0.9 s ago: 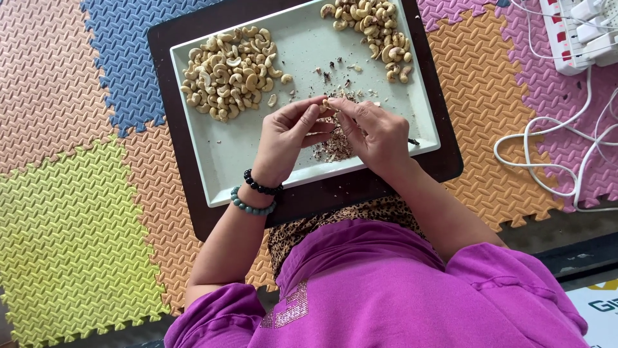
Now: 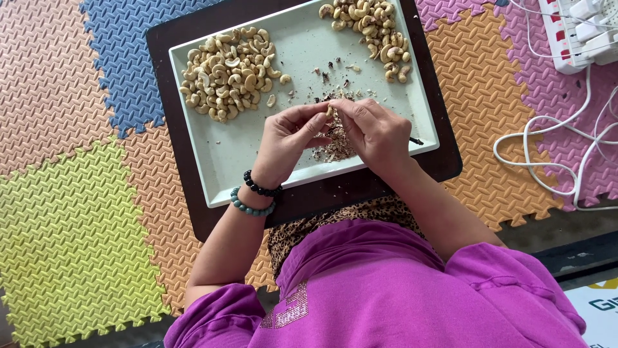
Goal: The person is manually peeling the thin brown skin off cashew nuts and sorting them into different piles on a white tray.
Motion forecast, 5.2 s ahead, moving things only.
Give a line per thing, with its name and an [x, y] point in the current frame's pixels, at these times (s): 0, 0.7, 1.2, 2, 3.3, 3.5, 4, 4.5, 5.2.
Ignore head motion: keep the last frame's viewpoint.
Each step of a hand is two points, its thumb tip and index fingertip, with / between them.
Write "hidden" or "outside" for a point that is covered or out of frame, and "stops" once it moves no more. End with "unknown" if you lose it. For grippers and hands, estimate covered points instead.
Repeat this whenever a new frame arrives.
small black-handled peeling knife: [415, 141] [416, 142] [418, 141] [414, 142] [417, 145] [410, 140] [407, 134] [429, 136] [418, 137]
left hand: [323, 114]/[325, 104] [327, 117]/[327, 106] [330, 120]/[327, 111] [322, 111]/[324, 110] [283, 81]/[274, 85] [254, 75]/[247, 62] [364, 46]/[369, 48] [321, 73]/[329, 61] [330, 112]/[329, 95]
right hand: [342, 111]/[333, 102] [343, 111]/[337, 102] [344, 108]/[338, 100] [341, 112]/[334, 103] [340, 115]/[335, 109] [328, 124]/[325, 118] [327, 141]/[322, 133] [356, 99]/[353, 81] [343, 107]/[337, 97]

